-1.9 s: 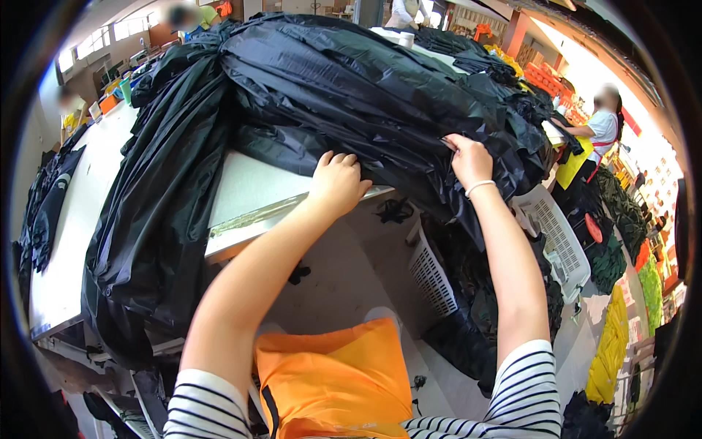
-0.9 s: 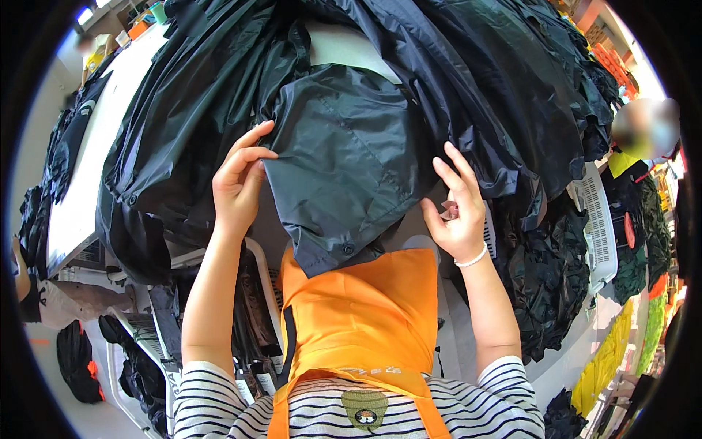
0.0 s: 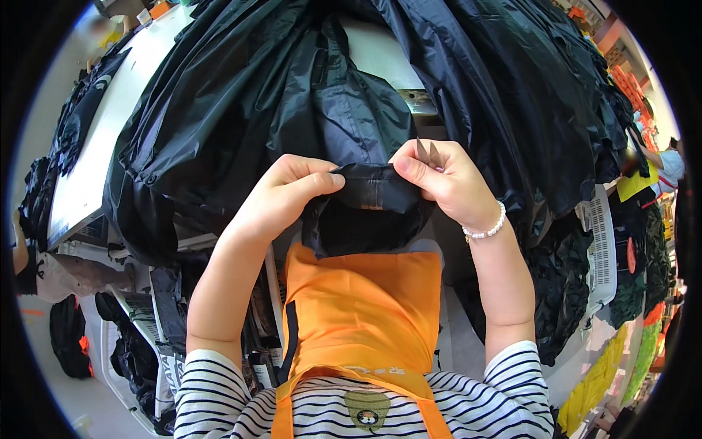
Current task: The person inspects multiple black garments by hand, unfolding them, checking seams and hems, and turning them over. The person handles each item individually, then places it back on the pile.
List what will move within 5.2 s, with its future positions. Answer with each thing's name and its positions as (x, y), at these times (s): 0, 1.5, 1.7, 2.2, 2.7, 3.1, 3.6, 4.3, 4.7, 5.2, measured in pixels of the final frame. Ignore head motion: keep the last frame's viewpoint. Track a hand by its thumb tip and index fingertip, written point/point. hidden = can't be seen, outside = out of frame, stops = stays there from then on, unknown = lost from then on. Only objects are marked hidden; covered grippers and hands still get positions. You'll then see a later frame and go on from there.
thread snips: (429, 157) hidden (473, 155) (444, 167) (415, 283) (488, 215) (503, 233) (441, 244) (440, 233) (432, 228)
black nylon garment: (360, 154) (287, 206) (253, 184) (272, 179) stops
black nylon garment: (466, 110) (466, 110) (466, 110) (412, 127) (374, 172) (408, 179) (425, 168) stops
left hand: (338, 181)/(347, 190) (333, 173)/(329, 158) (265, 167)/(247, 164) (318, 202)/(315, 149) (364, 204)/(350, 169) (407, 242)/(372, 197) (355, 214)/(363, 198) (387, 233)/(388, 221) (394, 229)/(394, 222) (397, 228)/(397, 223)
right hand: (394, 162)/(393, 178) (340, 222)/(331, 201) (459, 158)/(478, 125) (418, 156)/(415, 168) (388, 274)/(395, 221) (463, 203)/(449, 204) (480, 212)/(487, 201) (431, 247)/(440, 217) (426, 243)/(447, 227) (420, 236)/(440, 225)

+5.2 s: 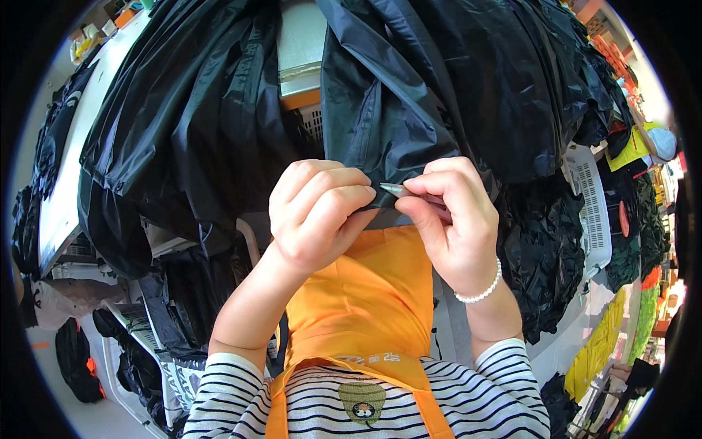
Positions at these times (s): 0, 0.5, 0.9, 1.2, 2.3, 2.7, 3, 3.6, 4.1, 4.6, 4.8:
thread snips: (408, 193) (450, 177) (443, 137) (445, 137) (424, 180) (437, 169) (453, 178) (446, 144) (414, 182) stops
black nylon garment: (384, 126) (391, 114) (373, 99) (369, 97) (379, 95) (376, 100) (382, 101) stops
left hand: (371, 198)/(366, 190) (353, 187)/(356, 164) (339, 145)/(350, 150) (347, 141)/(360, 130) (377, 173)/(367, 163) (370, 167)/(357, 160) (373, 172)/(364, 159) (375, 185)/(366, 170) (379, 170)/(368, 158) stops
right hand: (396, 203)/(417, 189) (423, 172)/(425, 169) (416, 144)/(413, 164) (412, 138)/(402, 144) (420, 162)/(416, 150) (421, 177)/(437, 154) (405, 184)/(423, 158) (418, 164)/(421, 170) (404, 193)/(421, 174) stops

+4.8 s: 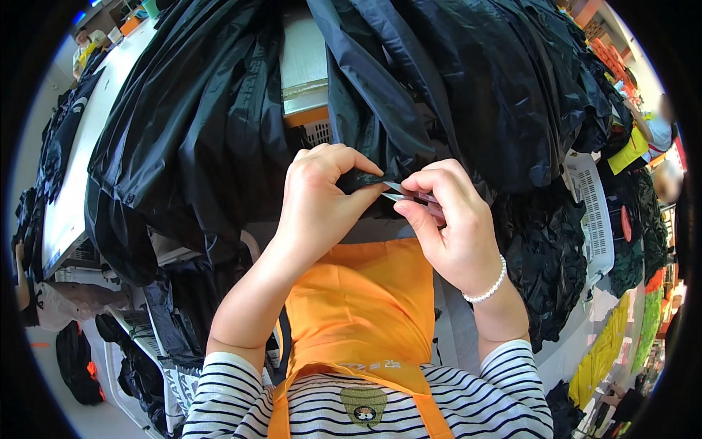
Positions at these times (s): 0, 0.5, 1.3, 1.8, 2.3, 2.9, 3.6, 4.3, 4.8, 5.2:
thread snips: (408, 195) (401, 194) (452, 159) (413, 187) (442, 240) (459, 224) (509, 186) (501, 174) (502, 179) (527, 161)
black nylon garment: (378, 121) (378, 120) (140, 157) hidden hidden hidden hidden hidden hidden hidden
black nylon garment: hidden (481, 109) (481, 109) (399, 137) (407, 160) (407, 167) (431, 163) (416, 160) (397, 156) (301, 161)
left hand: (376, 188)/(369, 175) (376, 193)/(369, 177) (106, 214)/(104, 205) (357, 303)/(321, 240) (384, 221)/(372, 196) (335, 192)/(283, 161) (363, 212)/(368, 184) (317, 211)/(312, 204) (304, 185)/(301, 199) (400, 180)/(402, 165)
right hand: (399, 206)/(414, 193) (388, 203)/(405, 191) (432, 160)/(455, 129) (386, 186)/(380, 181) (419, 245)/(410, 218) (437, 215)/(437, 209) (477, 189)/(478, 177) (472, 171)/(472, 164) (472, 180)/(471, 167) (307, 288)/(285, 270)

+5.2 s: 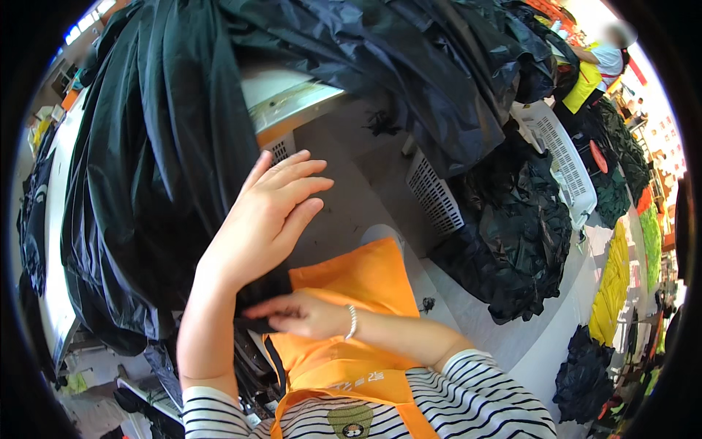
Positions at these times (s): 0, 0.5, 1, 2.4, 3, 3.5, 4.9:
thread snips: (461, 136) (485, 112) hidden (445, 182) hidden hidden (184, 273)
black nylon garment: (208, 219) (129, 125) (187, 204) hidden hidden hidden hidden
black nylon garment: (439, 115) (439, 115) (340, 160) (342, 199) (184, 255) (78, 248) (77, 239)
left hand: (316, 204)/(316, 187) (177, 226)/(169, 239) (359, 290)/(335, 209) (277, 214)/(305, 193) (224, 201)/(202, 211) (96, 195)/(90, 208) (164, 91)/(186, 97)
right hand: (269, 325)/(244, 313) (467, 118)/(495, 97) (360, 211)/(346, 186) (414, 181)/(405, 200) (279, 276)/(278, 260) (392, 27)/(377, 0) (176, 260)/(166, 253)

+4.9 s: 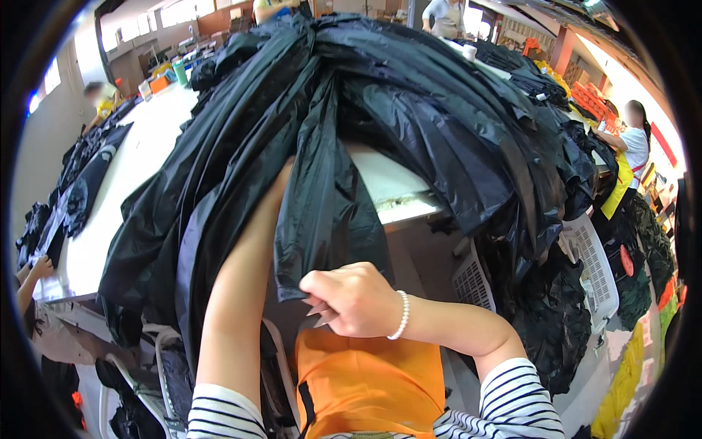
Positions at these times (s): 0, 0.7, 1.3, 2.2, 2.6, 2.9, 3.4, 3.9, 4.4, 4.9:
thread snips: (322, 313) (447, 259) (459, 214) (427, 231) (416, 241) (410, 238) (428, 231) (414, 256) (327, 303) (466, 171)
black nylon garment: (324, 214) (364, 225) (381, 217) (374, 209) (375, 209) (370, 207) (375, 206) (371, 208) (320, 243) (222, 219)
left hand: (299, 147)/(309, 158) (311, 254)/(322, 238) (368, 232)/(368, 236) (386, 246)/(378, 236) (390, 243)/(382, 235) (388, 243)/(379, 234) (386, 244)/(380, 237) (366, 254)/(377, 247) (382, 215)/(380, 205) (234, 184)/(243, 173)
right hand: (312, 301)/(316, 294) (412, 247)/(418, 246) (421, 218)/(422, 222) (401, 235)/(407, 222) (405, 246)/(417, 236) (399, 243)/(411, 234) (407, 236)/(420, 225) (396, 264)/(406, 254) (323, 297)/(331, 289) (465, 169)/(464, 146)

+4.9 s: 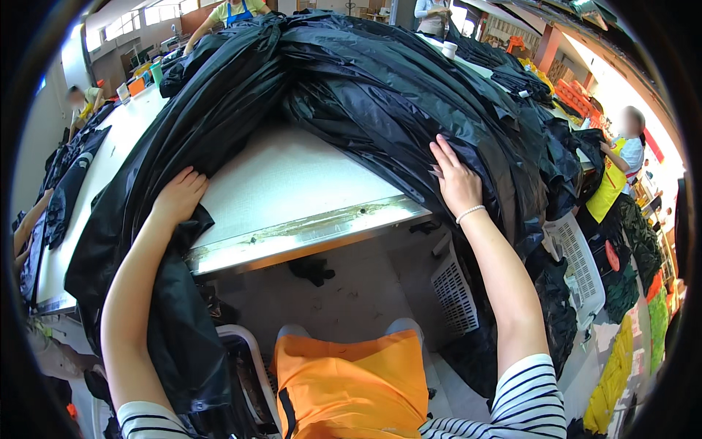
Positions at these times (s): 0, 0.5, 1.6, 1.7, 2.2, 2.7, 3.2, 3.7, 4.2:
thread snips: (438, 171) (438, 186) (473, 166) (469, 170) (439, 178) (384, 193) (395, 185) (440, 188) hidden
black nylon garment: (186, 230) (230, 235) (230, 251) stops
black nylon garment: (378, 148) (380, 182) (380, 188) (362, 189) (339, 184) (333, 177) (341, 176) (332, 172) (329, 186)
left hand: (197, 194)/(205, 182) (265, 218)/(255, 181) (358, 265)/(361, 215) (340, 253)/(347, 220) (333, 240)/(328, 228) (299, 237)/(313, 215) (319, 224)/(328, 216) (265, 200)/(276, 190) (303, 219)/(308, 209)
right hand: (436, 170)/(435, 144) (415, 188)/(427, 210) (483, 163)/(467, 147) (478, 169)/(464, 148) (354, 224)/(353, 213) (352, 204)/(356, 211) (365, 192)/(364, 206) (406, 196)/(407, 198) (329, 244)/(331, 197)

